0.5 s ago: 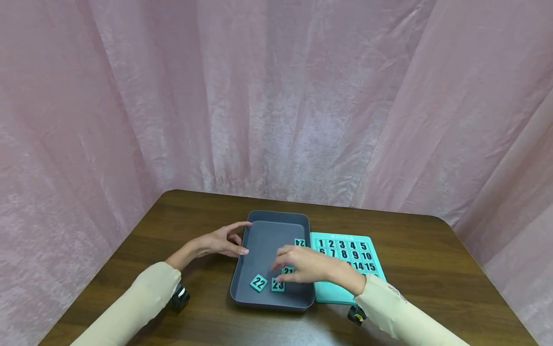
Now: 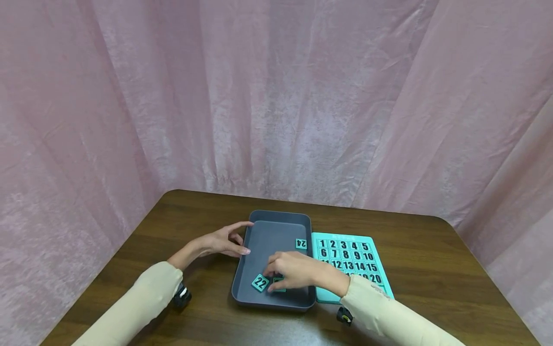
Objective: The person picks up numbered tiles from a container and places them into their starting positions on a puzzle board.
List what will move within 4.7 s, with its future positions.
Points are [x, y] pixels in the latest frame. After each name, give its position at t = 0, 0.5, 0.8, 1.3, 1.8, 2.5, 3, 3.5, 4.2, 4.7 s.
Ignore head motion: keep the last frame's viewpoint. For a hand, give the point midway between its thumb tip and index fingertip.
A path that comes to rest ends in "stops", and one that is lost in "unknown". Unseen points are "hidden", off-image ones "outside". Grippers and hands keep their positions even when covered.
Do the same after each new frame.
teal tile numbered 21: [289, 273] [289, 273] [289, 273] [289, 273] [289, 272] [287, 268] [290, 264] [297, 261] [320, 268] [328, 280]
right hand: [263, 284] [258, 285] [258, 285] [276, 268] [287, 272] [287, 269] [290, 265] [296, 262] [319, 268] [327, 282]

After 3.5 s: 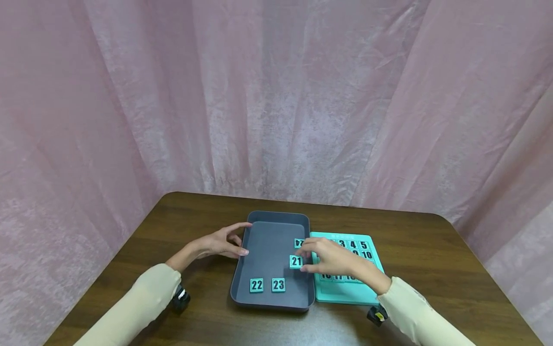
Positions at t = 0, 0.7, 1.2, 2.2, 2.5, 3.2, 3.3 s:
teal tile numbered 21: [296, 261] [319, 267] [327, 280] [327, 286] stops
right hand: [295, 263] [317, 268] [326, 282] [326, 288] [327, 287] [295, 264] [286, 265]

